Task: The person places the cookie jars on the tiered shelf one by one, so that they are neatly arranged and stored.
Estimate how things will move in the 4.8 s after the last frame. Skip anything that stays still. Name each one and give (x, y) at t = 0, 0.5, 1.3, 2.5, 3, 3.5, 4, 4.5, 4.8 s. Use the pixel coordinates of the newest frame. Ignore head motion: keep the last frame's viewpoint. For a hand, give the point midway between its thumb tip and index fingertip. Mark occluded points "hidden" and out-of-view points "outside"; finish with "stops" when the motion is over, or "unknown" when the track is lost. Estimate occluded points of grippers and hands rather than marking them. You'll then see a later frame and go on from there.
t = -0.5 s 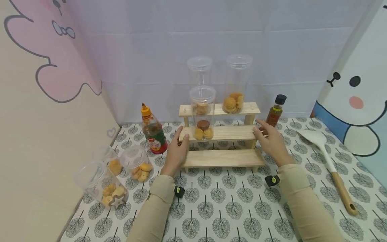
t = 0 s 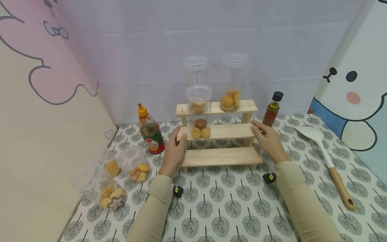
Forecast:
clear jar with a star cookie and assorted cookies: (100, 187) (100, 187) (100, 187) (100, 187) (100, 187) (108, 188) (120, 193) (183, 175) (218, 156)
left hand: (182, 129) (182, 129) (142, 148) (95, 179) (95, 178) (95, 179) (104, 183) (161, 162) (199, 146)

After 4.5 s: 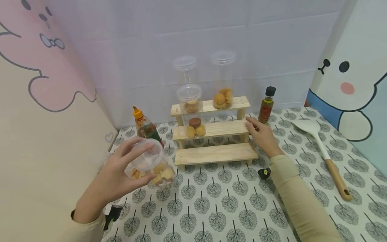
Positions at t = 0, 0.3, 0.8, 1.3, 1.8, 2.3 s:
clear jar with a star cookie and assorted cookies: (153, 164) (194, 149) (231, 116) (232, 109) (233, 109) hidden
left hand: (154, 160) (189, 143) (234, 107) (237, 95) (234, 92) unknown

